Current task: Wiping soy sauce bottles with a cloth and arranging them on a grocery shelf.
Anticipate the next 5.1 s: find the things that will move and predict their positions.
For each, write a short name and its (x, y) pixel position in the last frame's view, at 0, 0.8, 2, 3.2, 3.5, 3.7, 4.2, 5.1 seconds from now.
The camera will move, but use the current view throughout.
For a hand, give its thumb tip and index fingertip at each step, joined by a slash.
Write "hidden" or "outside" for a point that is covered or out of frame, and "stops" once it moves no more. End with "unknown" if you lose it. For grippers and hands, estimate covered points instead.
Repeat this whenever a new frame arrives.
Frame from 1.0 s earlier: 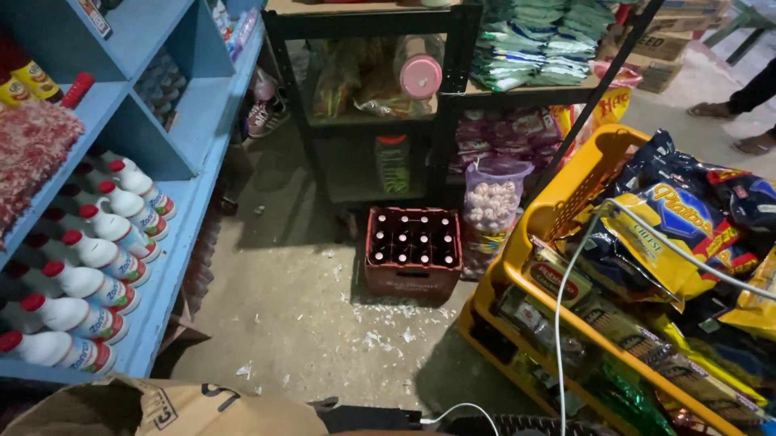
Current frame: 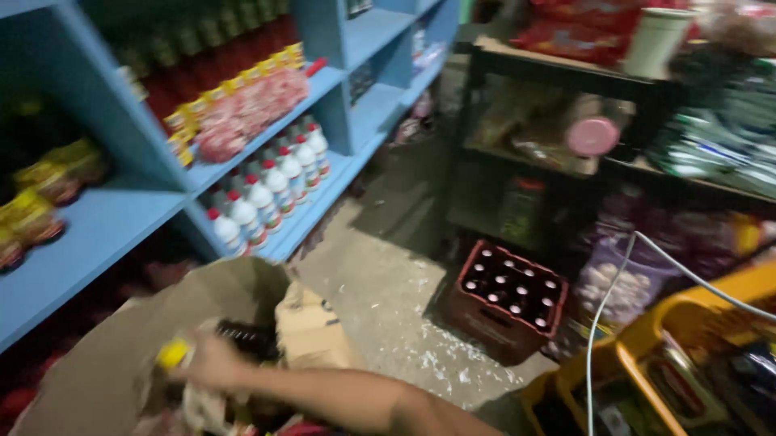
soy sauce bottle with yellow cap: (189, 369) (194, 374) (223, 382) (233, 385) (231, 376) (229, 369) (227, 374) (133, 419)
beige wiping cloth: (204, 402) (225, 368) (178, 362) (191, 348) (209, 339) (221, 331) (209, 345) (192, 427)
right hand: (167, 375)/(183, 342) (179, 364)/(178, 352) (199, 319)/(194, 335) (203, 315)/(189, 336) (198, 318)/(195, 306) (206, 313)/(213, 283) (199, 329)/(192, 300) (163, 409)/(137, 390)

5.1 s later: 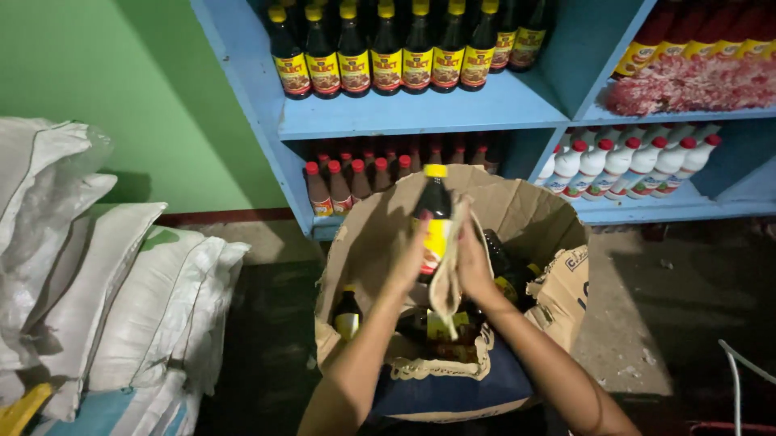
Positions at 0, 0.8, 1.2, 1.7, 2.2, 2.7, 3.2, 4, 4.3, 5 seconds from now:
beige wiping cloth: (451, 266) (455, 272) (446, 276) (454, 279) (461, 280) (460, 272) (488, 241) (447, 274) (459, 267) (453, 265)
left hand: (421, 214)/(429, 220) (429, 220)/(426, 219) (435, 222)/(423, 216) (435, 227)/(430, 218) (428, 225)/(436, 223) (437, 229)/(441, 224) (414, 214)/(453, 222) (409, 220)/(422, 210) (422, 225)/(417, 203) (420, 226)/(411, 206)
right hand: (453, 239)/(450, 214) (456, 239)/(459, 205) (447, 247)/(460, 204) (448, 254)/(455, 207) (455, 247)/(463, 203) (464, 243)/(480, 195) (502, 220)/(500, 207) (455, 247)/(456, 237) (447, 251)/(448, 245) (441, 253)/(444, 244)

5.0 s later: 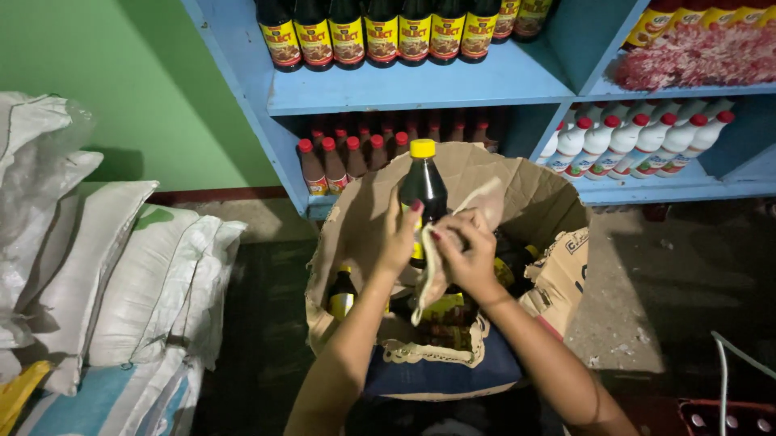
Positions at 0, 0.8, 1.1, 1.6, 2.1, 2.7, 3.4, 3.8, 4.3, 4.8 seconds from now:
soy sauce bottle with yellow cap: (423, 203) (422, 208) (424, 215) (425, 212) (429, 209) (440, 219) (421, 217) (439, 211) (433, 223) (395, 214)
beige wiping cloth: (451, 245) (447, 243) (446, 273) (446, 271) (446, 246) (443, 266) (478, 251) (479, 260) (479, 262) (424, 250)
left hand: (417, 205)/(408, 183) (408, 200)/(411, 184) (405, 197)/(428, 193) (410, 197)/(425, 189) (432, 203)/(420, 184) (452, 223)/(421, 191) (414, 217)/(425, 203) (428, 214)/(401, 200) (398, 204)/(417, 197) (399, 206)/(393, 202)
right hand: (439, 232)/(442, 222) (434, 232)/(441, 222) (451, 213)/(452, 209) (450, 215)/(454, 211) (439, 227)/(444, 218) (451, 223)/(432, 222) (457, 229)/(439, 219) (471, 216)/(453, 213) (496, 206)/(482, 223) (414, 246)/(415, 211)

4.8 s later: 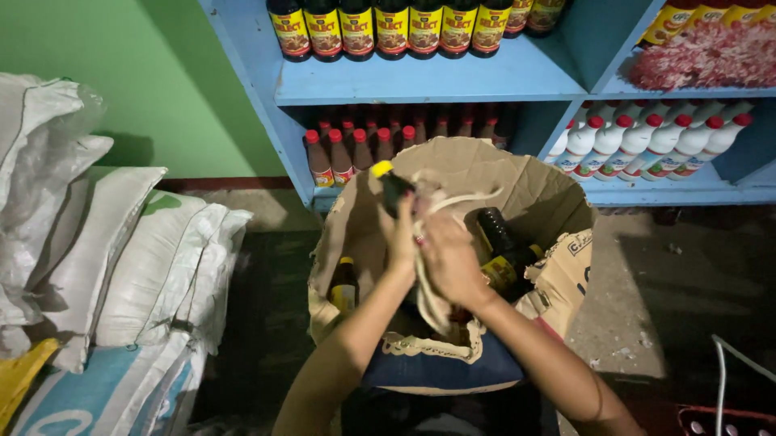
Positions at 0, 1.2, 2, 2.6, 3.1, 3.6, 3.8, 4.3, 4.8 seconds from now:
soy sauce bottle with yellow cap: (406, 206) (399, 199) (422, 205) (430, 204) (429, 217) (422, 205) (420, 210) (425, 208) (426, 211)
beige wiping cloth: (434, 242) (432, 273) (427, 276) (435, 276) (452, 278) (442, 257) (438, 275) stops
left hand: (411, 198)/(404, 194) (400, 194)/(380, 181) (423, 200)/(414, 184) (437, 202)/(426, 186) (417, 195)/(428, 188) (419, 194)/(416, 184) (408, 191)/(416, 184) (419, 194)/(417, 187) (427, 196)/(424, 187)
right hand: (425, 237)/(427, 203) (421, 247)/(428, 194) (427, 264)/(434, 200) (435, 257)/(445, 190) (448, 249)/(444, 192) (431, 253)/(456, 180) (448, 246)/(446, 186) (445, 254)/(442, 192) (443, 257)/(442, 194)

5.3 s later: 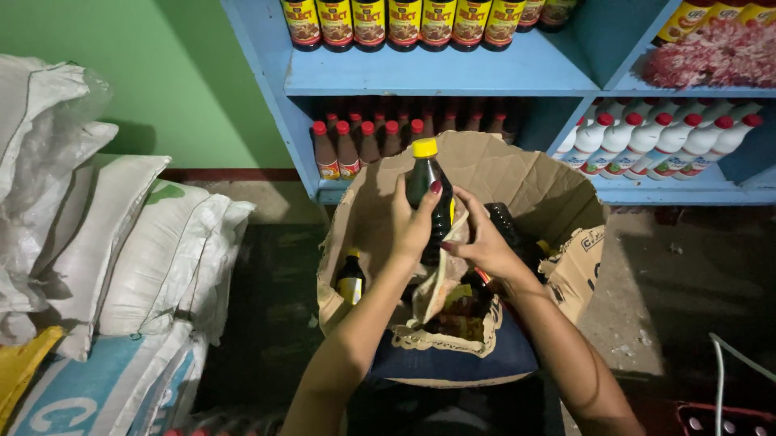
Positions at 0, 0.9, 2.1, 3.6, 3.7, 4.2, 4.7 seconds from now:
soy sauce bottle with yellow cap: (432, 202) (435, 207) (479, 228) (477, 233) (478, 237) (492, 224) (489, 231)
beige wiping cloth: (444, 269) (453, 257) (477, 260) (500, 238) (515, 237) stops
left hand: (434, 186)/(430, 179) (413, 187)/(441, 174) (502, 252)/(480, 193) (469, 200)/(465, 182) (468, 197)/(483, 204) (489, 240)/(472, 182) (489, 227)/(501, 235)
right hand: (445, 248)/(449, 188) (461, 205)/(441, 208) (492, 221)/(476, 207) (498, 192)/(526, 151) (505, 192)/(518, 149) (516, 187)/(543, 148) (527, 181)/(533, 157)

